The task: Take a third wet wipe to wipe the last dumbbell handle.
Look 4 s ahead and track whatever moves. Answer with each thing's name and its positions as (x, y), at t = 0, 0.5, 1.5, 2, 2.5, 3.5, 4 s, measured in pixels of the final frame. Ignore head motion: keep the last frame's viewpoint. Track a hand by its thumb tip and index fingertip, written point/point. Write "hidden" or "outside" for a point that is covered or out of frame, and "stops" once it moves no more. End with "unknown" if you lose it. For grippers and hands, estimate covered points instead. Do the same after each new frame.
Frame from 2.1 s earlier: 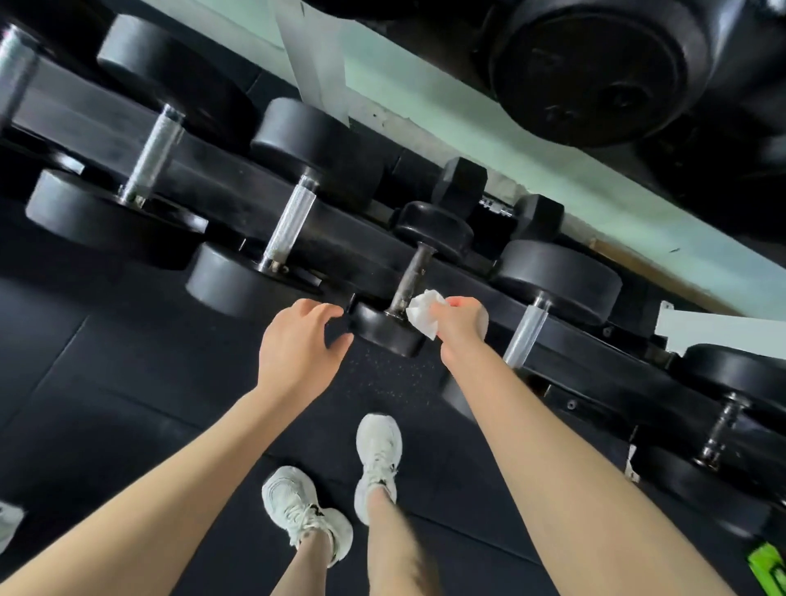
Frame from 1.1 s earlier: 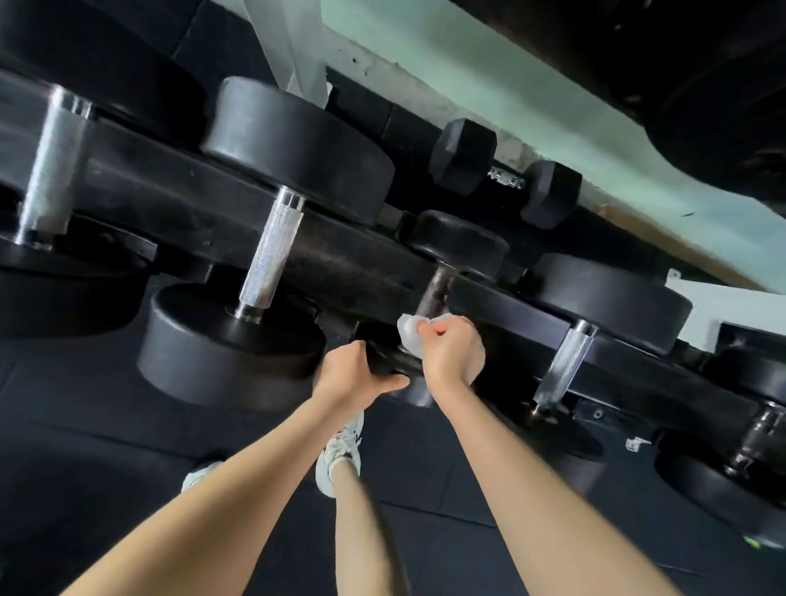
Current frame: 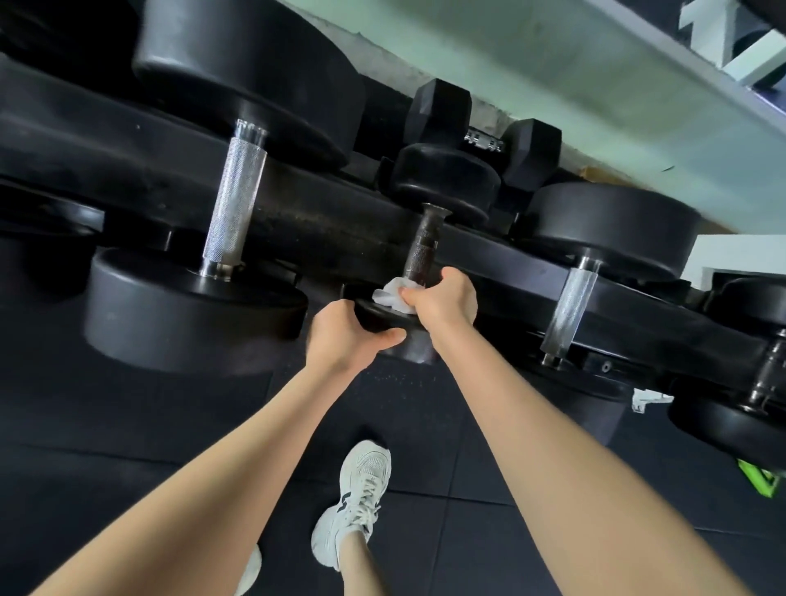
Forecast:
white wet wipe: (394, 295) (398, 293) (411, 245) (410, 252) (410, 258) (425, 235) (416, 263)
right hand: (403, 286)/(435, 275) (403, 281)/(459, 263) (455, 280)/(417, 250) (425, 252)/(406, 249) (434, 260)/(403, 244) (420, 239)/(415, 242) (401, 275)/(412, 283)

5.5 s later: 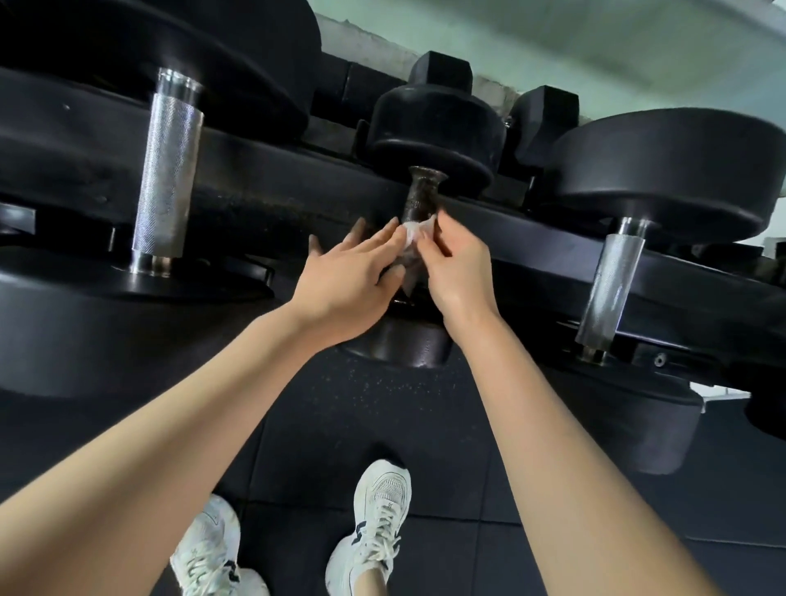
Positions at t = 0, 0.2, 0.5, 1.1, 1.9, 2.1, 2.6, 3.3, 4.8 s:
white wet wipe: (416, 234) (415, 261) (422, 230) (423, 186) (408, 254) (404, 277) (429, 277) (157, 200) (153, 135)
left hand: (398, 261)/(406, 217) (404, 273)/(404, 241) (410, 232)/(409, 198) (398, 172)/(439, 196) (393, 229)/(401, 289) (385, 234)/(385, 282) (398, 296)/(373, 245) outside (41, 286)/(6, 237)
right hand: (416, 233)/(416, 216) (408, 256)/(410, 287) (414, 232)/(411, 253) (411, 184)/(419, 205) (387, 255)/(404, 272) (397, 281)/(415, 295) (450, 311)/(447, 229) (188, 191)/(161, 197) (147, 159)/(145, 175)

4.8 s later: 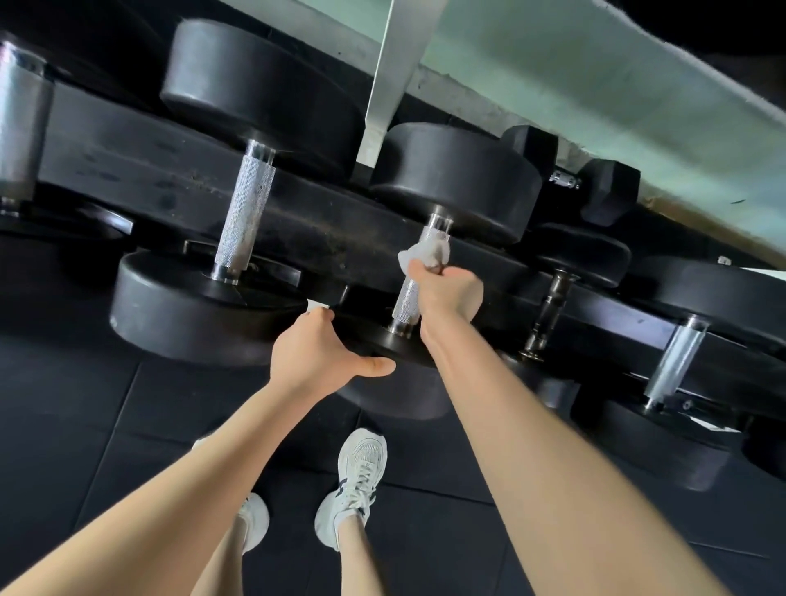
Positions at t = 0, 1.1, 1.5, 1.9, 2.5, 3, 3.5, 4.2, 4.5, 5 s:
white wet wipe: (425, 253) (403, 260) (395, 273) (401, 273) (407, 248) (443, 315) (424, 303) (425, 315) (370, 298) (184, 254)
left hand: (394, 356)/(335, 310) (393, 355)/(337, 310) (392, 357)/(332, 315) (392, 358)/(330, 314) (393, 358)/(328, 306) (392, 361)/(328, 306) (390, 362)/(329, 307) (391, 361)/(333, 305) (305, 321)/(290, 271) (81, 295)/(74, 240)
right hand: (411, 263)/(423, 281) (433, 278)/(414, 268) (429, 287)/(425, 283) (411, 288)/(416, 286) (413, 281)/(404, 267) (444, 298)/(430, 310) (423, 282)/(404, 290) (447, 345)/(421, 279) (390, 326)/(376, 254) (158, 236)/(210, 215)

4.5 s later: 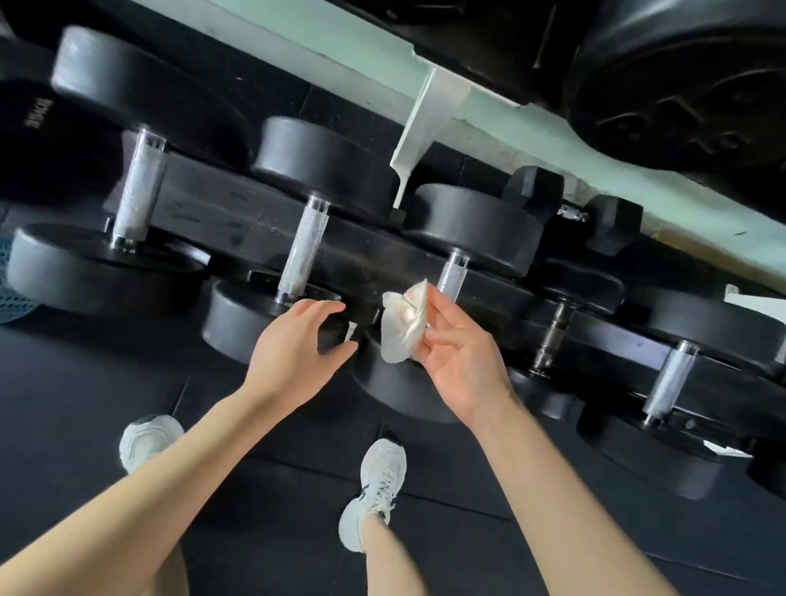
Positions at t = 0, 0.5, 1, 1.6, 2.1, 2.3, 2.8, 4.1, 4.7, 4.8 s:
white wet wipe: (404, 321) (270, 286) (309, 239) (298, 248) (306, 237) (309, 256) (298, 214) (287, 263) (290, 251) (288, 243)
left hand: (353, 337)/(342, 298) (194, 314)/(185, 273) (248, 313)/(228, 302) (248, 315)/(213, 300) (249, 315)/(219, 306) (249, 313)/(216, 308) (249, 312)/(219, 294) (251, 313)/(216, 281) stops
right hand: (420, 342)/(410, 287) (256, 273)/(287, 256) (313, 234)/(294, 234) (294, 249)/(290, 262) (298, 239)/(297, 249) (305, 249)/(309, 244) (296, 259)/(299, 245) (306, 260)/(292, 230) (306, 252)/(298, 229) (292, 246)/(298, 230)

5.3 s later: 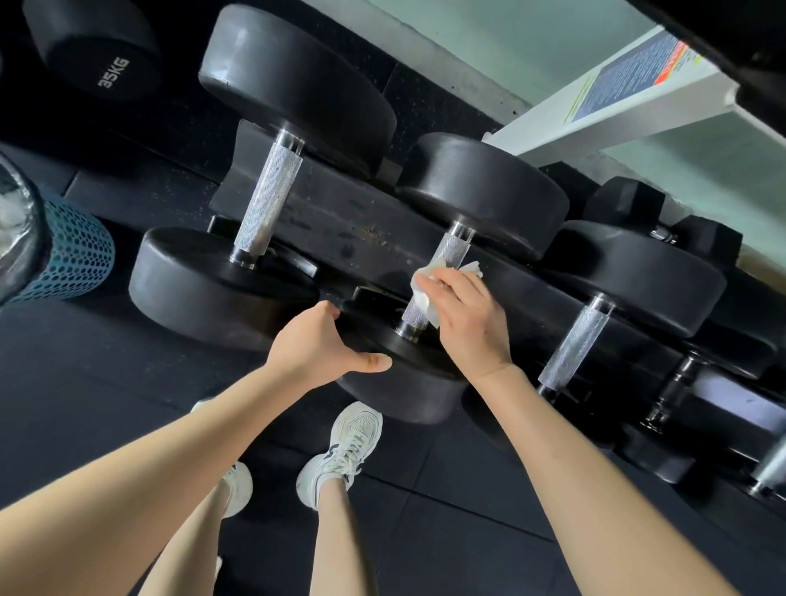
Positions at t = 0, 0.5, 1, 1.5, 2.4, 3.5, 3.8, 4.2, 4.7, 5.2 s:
white wet wipe: (432, 285) (402, 290) (395, 303) (434, 311) (450, 271) (429, 255) (377, 275) (270, 186) (249, 222) (264, 226)
left hand: (391, 360)/(342, 313) (388, 353)/(350, 308) (388, 354)/(350, 311) (389, 358)/(344, 317) (388, 359)/(348, 317) (240, 260)/(223, 241) (218, 281)/(181, 221) (215, 282)/(164, 215) (214, 280)/(163, 205) (212, 280)/(161, 204)
right hand: (448, 295)/(421, 281) (432, 307)/(415, 320) (418, 302)/(410, 315) (435, 298)/(428, 309) (441, 278)/(443, 290) (439, 286)/(432, 282) (399, 283)/(368, 289) (281, 196)/(257, 216) (238, 233)/(245, 245) (237, 231)/(265, 242)

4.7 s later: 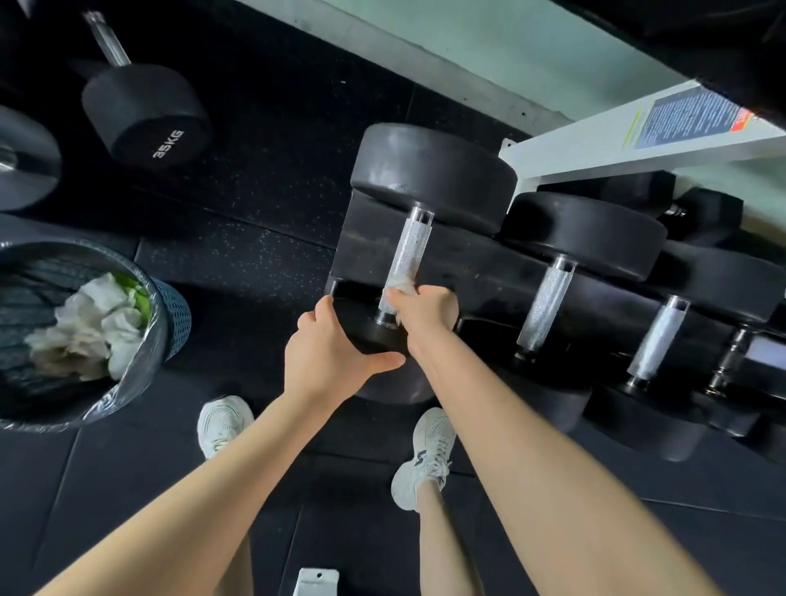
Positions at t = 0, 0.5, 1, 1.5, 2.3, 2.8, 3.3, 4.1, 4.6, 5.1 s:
white wet wipe: (398, 291) (398, 288) (409, 238) (385, 303) (395, 289) (440, 272) (429, 234) (405, 229) (399, 225) (421, 294)
right hand: (385, 300)/(403, 313) (379, 297)/(397, 301) (416, 282)/(392, 268) (402, 285)/(408, 300) (411, 275)/(405, 290) (445, 258)/(431, 252) (432, 230)/(424, 235) (434, 267)/(403, 249) (423, 240)/(406, 248) (435, 286)/(412, 276)

